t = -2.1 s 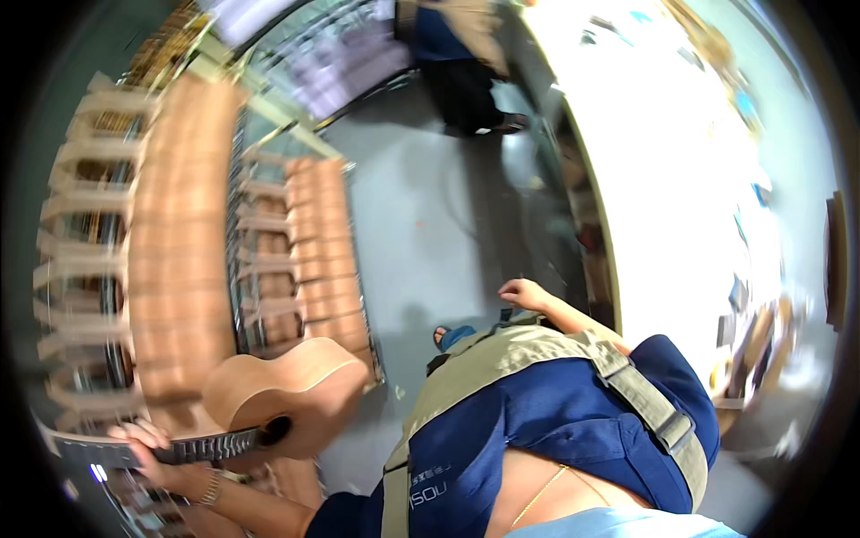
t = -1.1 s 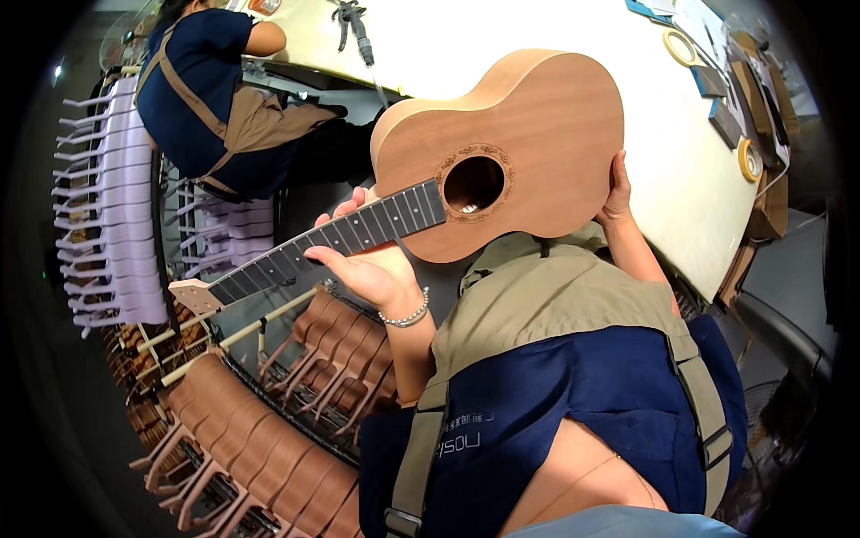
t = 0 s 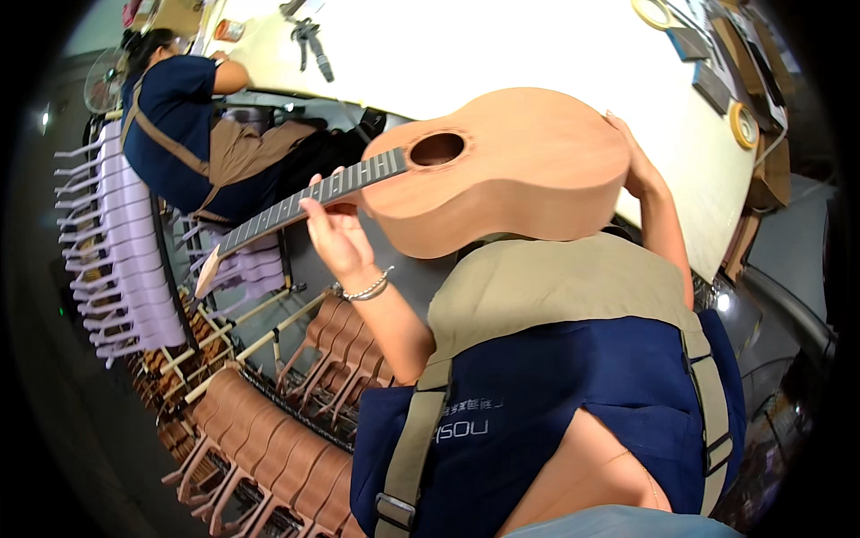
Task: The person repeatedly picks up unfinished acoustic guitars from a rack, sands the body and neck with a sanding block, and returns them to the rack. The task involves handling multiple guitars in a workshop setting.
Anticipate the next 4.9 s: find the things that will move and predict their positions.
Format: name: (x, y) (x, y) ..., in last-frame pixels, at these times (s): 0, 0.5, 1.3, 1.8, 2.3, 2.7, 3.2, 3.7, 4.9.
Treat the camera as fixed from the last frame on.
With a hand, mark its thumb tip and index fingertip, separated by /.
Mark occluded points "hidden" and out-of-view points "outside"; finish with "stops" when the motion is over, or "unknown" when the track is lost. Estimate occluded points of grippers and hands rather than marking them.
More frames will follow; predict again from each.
unfinished wooden guitar: (464, 168) (469, 146) (468, 163) (450, 183) (449, 212) (454, 162) (467, 172) (501, 139) (448, 140)
left hand: (298, 205)/(317, 176) (295, 218)/(269, 183) (344, 205)/(300, 208) (330, 228)/(343, 212) (384, 219)/(401, 207) (369, 215)/(380, 197) (319, 207)/(306, 195) (380, 194)/(337, 118) (302, 221)/(317, 186)
right hand: (610, 111)/(582, 122) (605, 149)/(585, 114) (580, 146)/(587, 100) (554, 182)/(566, 100) (531, 254)/(514, 125) (617, 138)/(552, 81) (561, 164)/(581, 72) (572, 138)/(565, 65) (622, 109)/(571, 87)

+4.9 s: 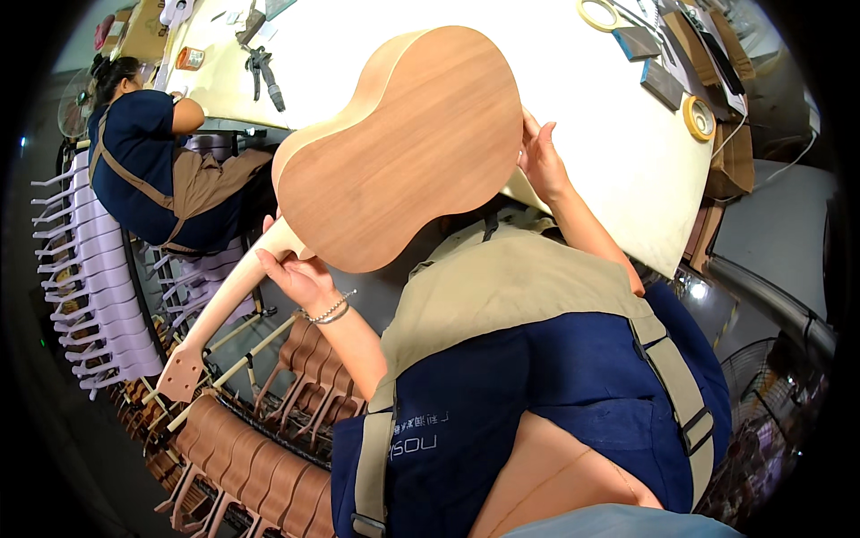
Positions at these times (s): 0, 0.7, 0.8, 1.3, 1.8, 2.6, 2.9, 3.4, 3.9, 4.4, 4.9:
unfinished wooden guitar: (383, 168) (412, 148) (422, 151) (452, 161) (451, 147) (403, 150) (374, 199) (369, 393) outside outside outside
left hand: (255, 253)/(267, 218) (251, 236)/(261, 191) (247, 257)/(250, 198) (319, 218)/(251, 185) (312, 230)/(249, 197) (230, 308)/(205, 262) (248, 368)/(233, 350) (315, 450)/(315, 454) outside outside outside
right hand: (559, 121)/(510, 102) (558, 121)/(523, 108) (539, 140)/(520, 117) (549, 122)/(519, 116) (528, 106)/(493, 107) (494, 101)/(458, 114) (433, 157)/(421, 190) (376, 228)/(393, 256) (386, 276)/(411, 292) (367, 348)/(386, 358) (381, 345)/(397, 350)

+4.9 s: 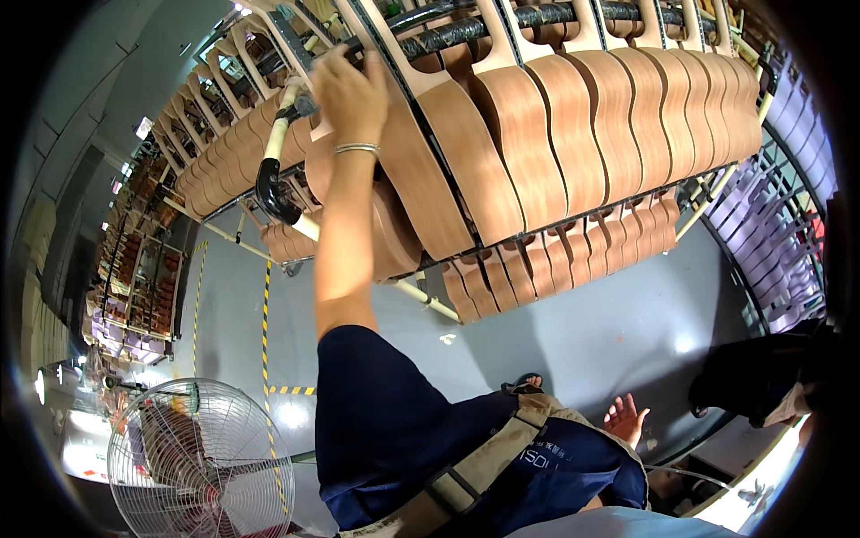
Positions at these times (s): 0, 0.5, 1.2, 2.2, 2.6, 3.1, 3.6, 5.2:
unfinished wooden guitar: (414, 172) (435, 260) (663, 477) (689, 499) (671, 503) (649, 499) (646, 512) outside
left hand: (376, 54)/(342, 45) (427, 196)/(384, 212) (714, 497)/(731, 477) (755, 472)/(754, 473) (752, 490)/(749, 489) (736, 518)/(738, 498) outside/(733, 518) outside
right hand: (650, 407)/(629, 393) (635, 435)/(615, 422) outside/(640, 535) outside outside outside outside outside

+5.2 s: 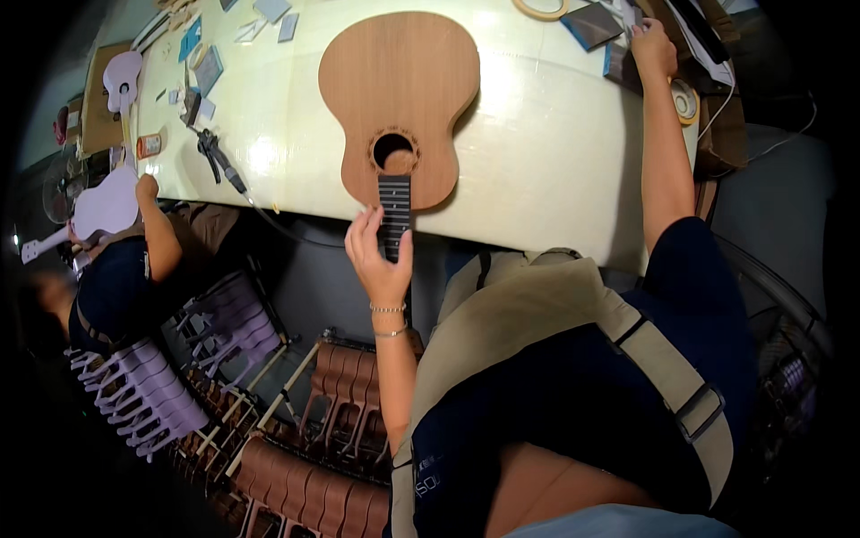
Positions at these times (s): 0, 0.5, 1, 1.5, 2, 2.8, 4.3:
unfinished wooden guitar: (396, 128) (394, 132) (393, 146) stops
thin flat sanding stick: (637, 19) (436, 187) (424, 196) (424, 205) (424, 211) (428, 196) (425, 211)
left hand: (407, 233)/(383, 209) (435, 206)/(403, 166) (421, 200)/(406, 167) stops
right hand: (633, 30)/(642, 30) (447, 192)/(443, 186) (432, 200)/(429, 194) (433, 209)/(432, 203) (436, 215)/(432, 207) (438, 204)/(437, 196) (437, 217)/(434, 210)

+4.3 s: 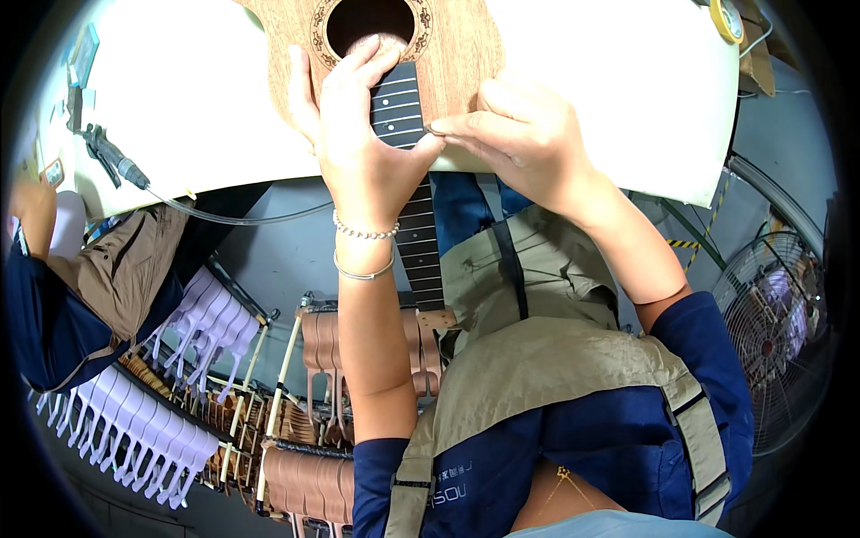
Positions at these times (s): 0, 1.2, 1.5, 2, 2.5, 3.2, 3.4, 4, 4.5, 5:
unfinished wooden guitar: (371, 22) outside (423, 71) (521, 221) (400, 278) (363, 291) (383, 290) (389, 286) (413, 296) (476, 363)
left hand: (426, 116)/(404, 54) (306, 221)/(313, 204) (199, 367)/(192, 351) outside/(235, 537) (318, 497)/(266, 478) (294, 401)/(280, 391) (296, 370)/(292, 343) (332, 293)/(331, 266) (270, 413)/(244, 400) outside/(196, 465)

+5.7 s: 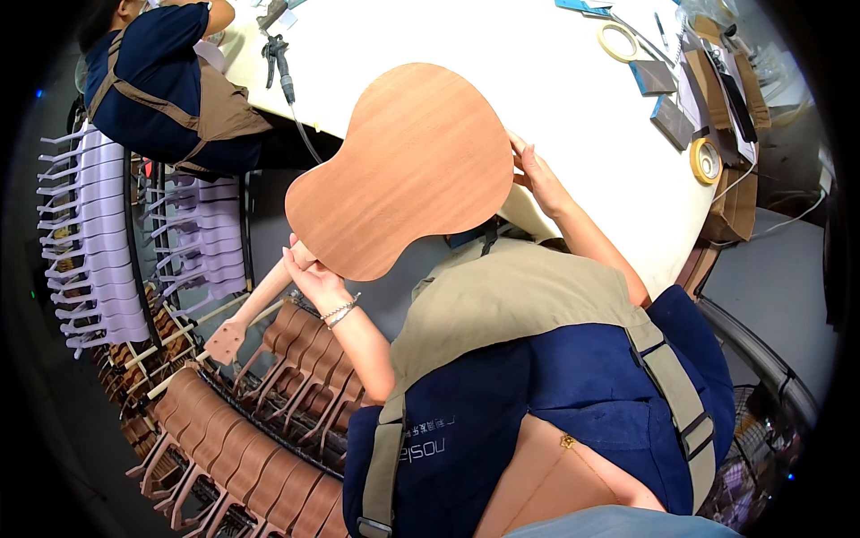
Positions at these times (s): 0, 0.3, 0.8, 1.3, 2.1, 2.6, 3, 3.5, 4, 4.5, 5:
unfinished wooden guitar: (387, 182) (384, 174) (384, 164) (404, 215) (406, 183) (387, 212) (322, 365) (368, 466) outside outside outside
left hand: (283, 251)/(293, 236) (281, 253)/(293, 247) (259, 245)/(271, 228) (234, 310)/(230, 238) (240, 316)/(223, 253) (251, 345)/(218, 287) (271, 361)/(259, 356) (314, 472)/(307, 479) outside outside outside
right hand: (534, 141)/(498, 129) (549, 142)/(502, 115) (564, 117)/(517, 92) (521, 146)/(519, 98) (541, 114)/(513, 112) (503, 129)/(476, 149) (454, 169)/(436, 200) (405, 212)/(407, 240) (388, 253)/(399, 273) (366, 313)/(379, 329) (368, 303)/(379, 312)

